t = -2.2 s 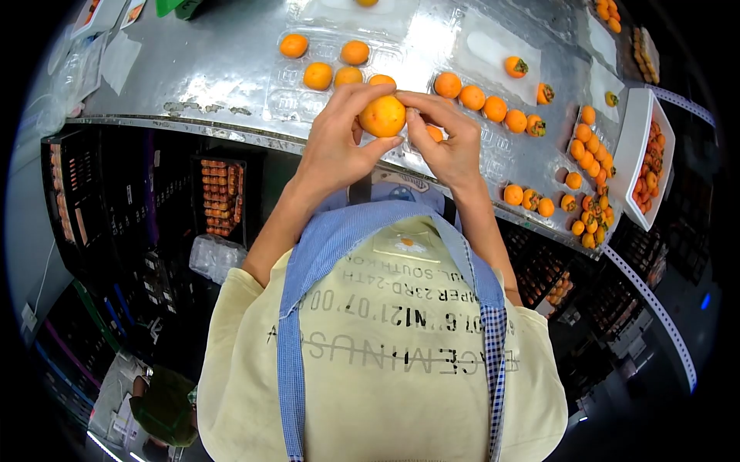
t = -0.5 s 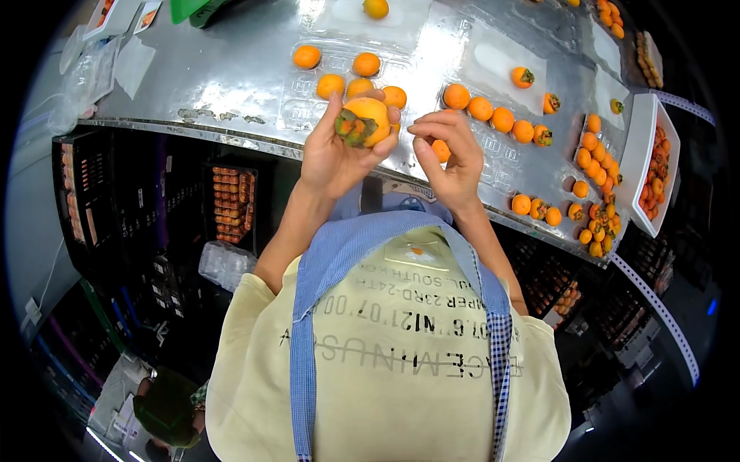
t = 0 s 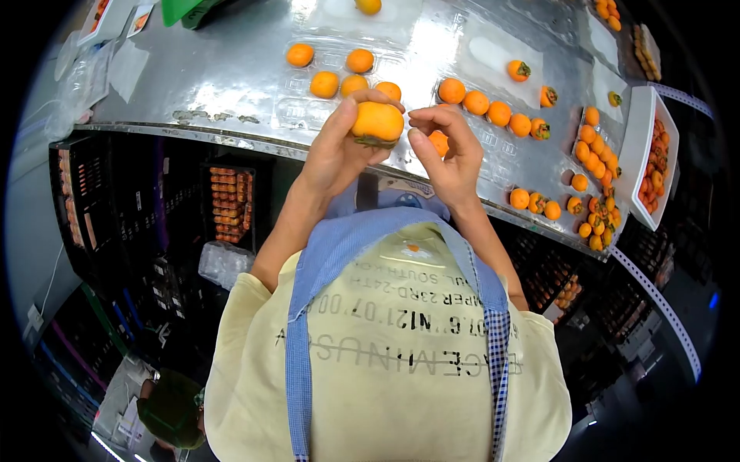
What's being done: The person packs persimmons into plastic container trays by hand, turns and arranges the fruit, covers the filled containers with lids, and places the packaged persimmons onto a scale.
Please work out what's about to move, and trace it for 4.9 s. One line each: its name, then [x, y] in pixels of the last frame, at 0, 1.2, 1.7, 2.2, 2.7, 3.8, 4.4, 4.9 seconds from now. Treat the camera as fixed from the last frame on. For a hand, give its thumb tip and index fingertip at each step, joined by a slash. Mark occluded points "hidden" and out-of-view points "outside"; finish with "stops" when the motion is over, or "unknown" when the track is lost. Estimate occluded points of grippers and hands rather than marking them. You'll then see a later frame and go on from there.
orange persimmon: [377, 122] [402, 119] [498, 133] [472, 131] stops
orange persimmon: [325, 84] [325, 84] [325, 84] [325, 84] [325, 84] [327, 82] [316, 77] [315, 64]
left hand: [341, 97]/[384, 100] [401, 145]/[404, 93] [381, 121]/[371, 86] [374, 117]/[376, 106] [333, 113]/[332, 102] [335, 91]/[327, 71] [325, 83]/[315, 64] [287, 63]/[322, 54]
right hand: [407, 139]/[414, 117] [394, 141]/[414, 100] [508, 139]/[491, 129] [469, 145]/[490, 124] [470, 139]/[480, 118] [438, 143]/[434, 134] [434, 146]/[430, 138] [427, 137]/[425, 123]

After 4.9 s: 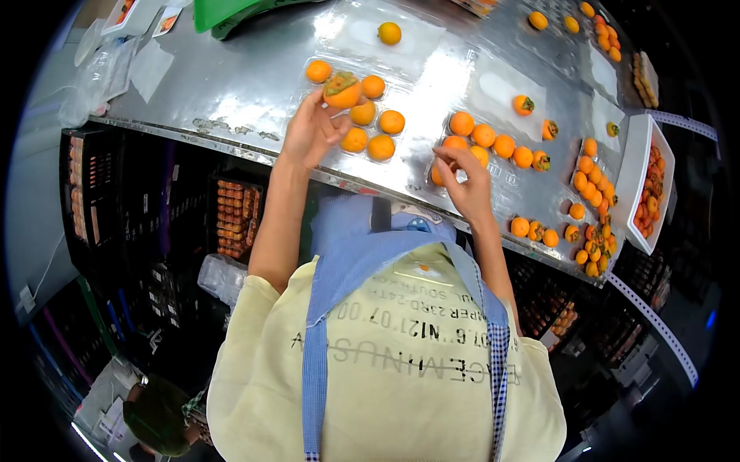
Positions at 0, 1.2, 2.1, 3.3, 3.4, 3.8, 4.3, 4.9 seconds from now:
orange persimmon: [342, 90] [426, 149] [428, 154] [499, 170] stops
left hand: [318, 86]/[349, 81] [408, 132]/[442, 147] [409, 130]/[440, 144] [411, 142]/[419, 141] [404, 139]/[413, 139] [347, 114]/[344, 104] [373, 119]/[364, 98] [370, 117]/[366, 94]
right hand: [439, 166]/[439, 153] [448, 140]/[435, 127] [446, 142]/[440, 134] [498, 182]/[508, 160] [497, 182]/[506, 160] [498, 178]/[509, 158] [471, 177]/[472, 168] [458, 175]/[457, 167]

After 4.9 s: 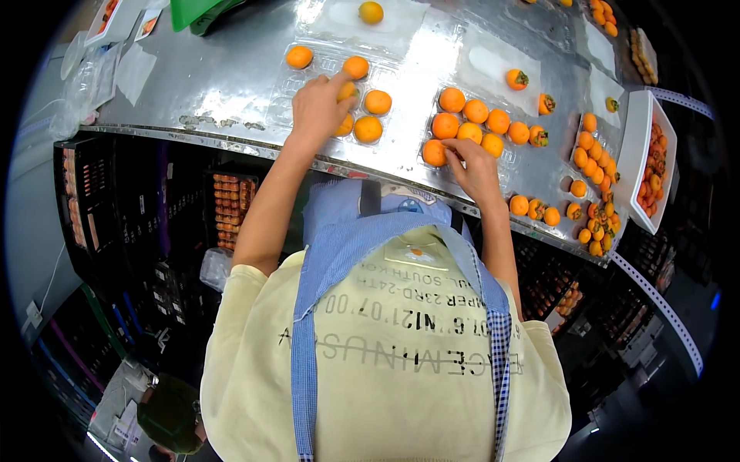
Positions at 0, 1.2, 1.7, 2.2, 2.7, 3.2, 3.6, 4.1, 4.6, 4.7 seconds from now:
orange persimmon: [347, 92] [422, 141] [415, 132] [414, 143] [421, 162] [465, 167] [517, 157] [512, 157] stops
left hand: [353, 98]/[348, 75] [399, 116]/[430, 132] [389, 110]/[430, 125] [395, 130]/[413, 132] [398, 150]/[423, 153] [454, 173]/[443, 155] [450, 171]/[450, 162] [432, 164]/[433, 155] [398, 155]/[400, 146] [389, 152]/[390, 143]
right hand: [449, 153]/[448, 145] [441, 120]/[419, 117] [429, 137]/[428, 112] [408, 153]/[420, 130] [422, 166]/[420, 145] [464, 184]/[479, 153] [514, 168]/[529, 151] [510, 169]/[523, 149] stops

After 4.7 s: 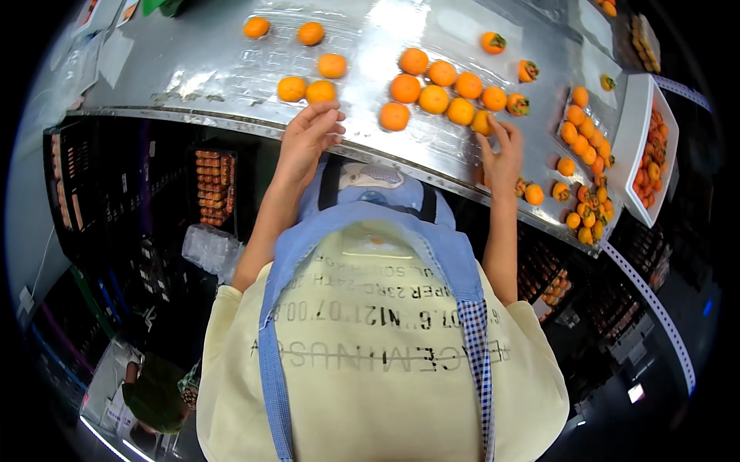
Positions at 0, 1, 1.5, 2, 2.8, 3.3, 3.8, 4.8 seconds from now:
orange persimmon: [291, 89] [286, 91] [261, 89] [284, 121] [297, 114] [294, 110] [380, 117] [460, 139]
orange persimmon: [320, 92] [320, 92] [321, 94] [350, 87] [343, 98] [348, 100] [478, 153] hidden
left hand: [332, 113]/[337, 105] [292, 104]/[283, 77] [232, 88]/[273, 74] [280, 93]/[302, 97] [326, 123]/[328, 80] [322, 109]/[323, 75] [384, 124]/[393, 99] [447, 157]/[462, 125]
right hand: [480, 136]/[491, 119] [342, 121]/[335, 110] [317, 112]/[316, 82] [362, 78]/[339, 83] [341, 106]/[334, 77] [363, 104]/[343, 73] [469, 162]/[487, 144] [449, 148]/[465, 125]

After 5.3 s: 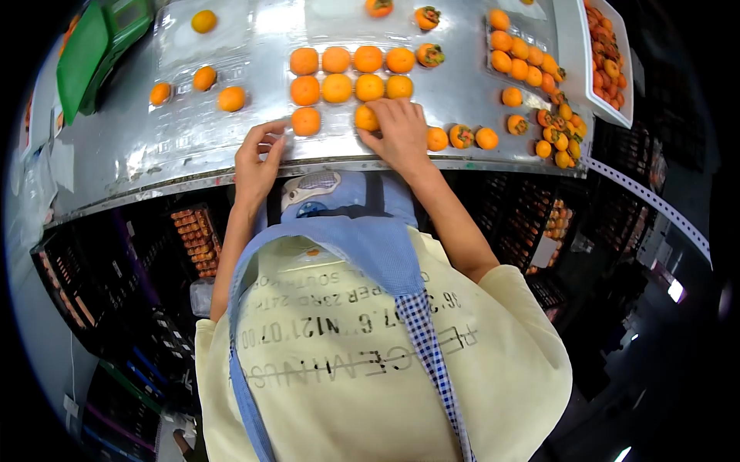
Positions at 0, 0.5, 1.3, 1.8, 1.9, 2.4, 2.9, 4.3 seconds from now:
orange persimmon: [231, 99] [231, 99] [231, 99] [234, 100] [235, 100] [268, 106] [343, 112] [334, 119]
left hand: [287, 140]/[287, 124] [245, 136]/[245, 124] [208, 27]/[206, 5] [232, 112]/[228, 89] [230, 114]/[227, 92] [267, 125]/[261, 92] [298, 134]/[295, 100] [295, 134]/[282, 109]
right hand: [365, 130]/[371, 106] [363, 133]/[370, 106] [339, 131]/[331, 125] [332, 120]/[324, 114] [326, 117]/[317, 112] [328, 119]/[326, 108] [347, 111]/[331, 98] [333, 123]/[347, 97]

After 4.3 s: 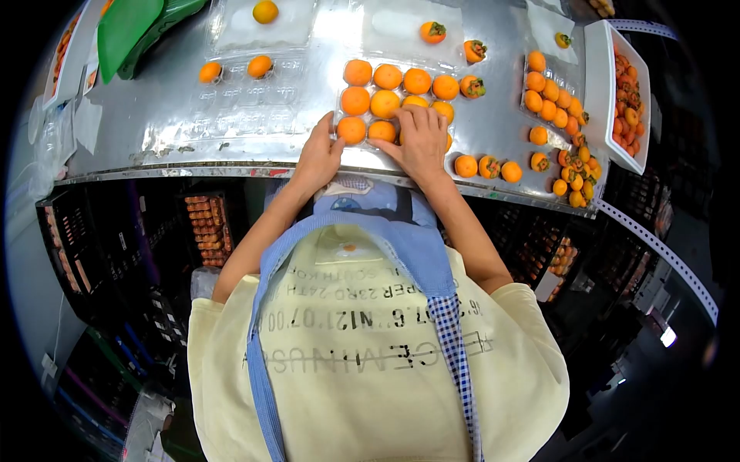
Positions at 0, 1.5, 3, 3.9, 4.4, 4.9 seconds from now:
clear plastic persimmon container with lid: [398, 109] [395, 109] [162, 165] [88, 123] [74, 91] [116, 25]
left hand: [339, 140]/[329, 114] [345, 117]/[352, 85] [125, 183]/[139, 156] [65, 138]/[80, 113] [59, 96]/[77, 70] outside
right hand: [381, 137]/[398, 115] [471, 112]/[458, 121] [223, 142]/[232, 138] [126, 110]/[144, 100] [96, 86]/[119, 70] [126, 18]/[144, 16]

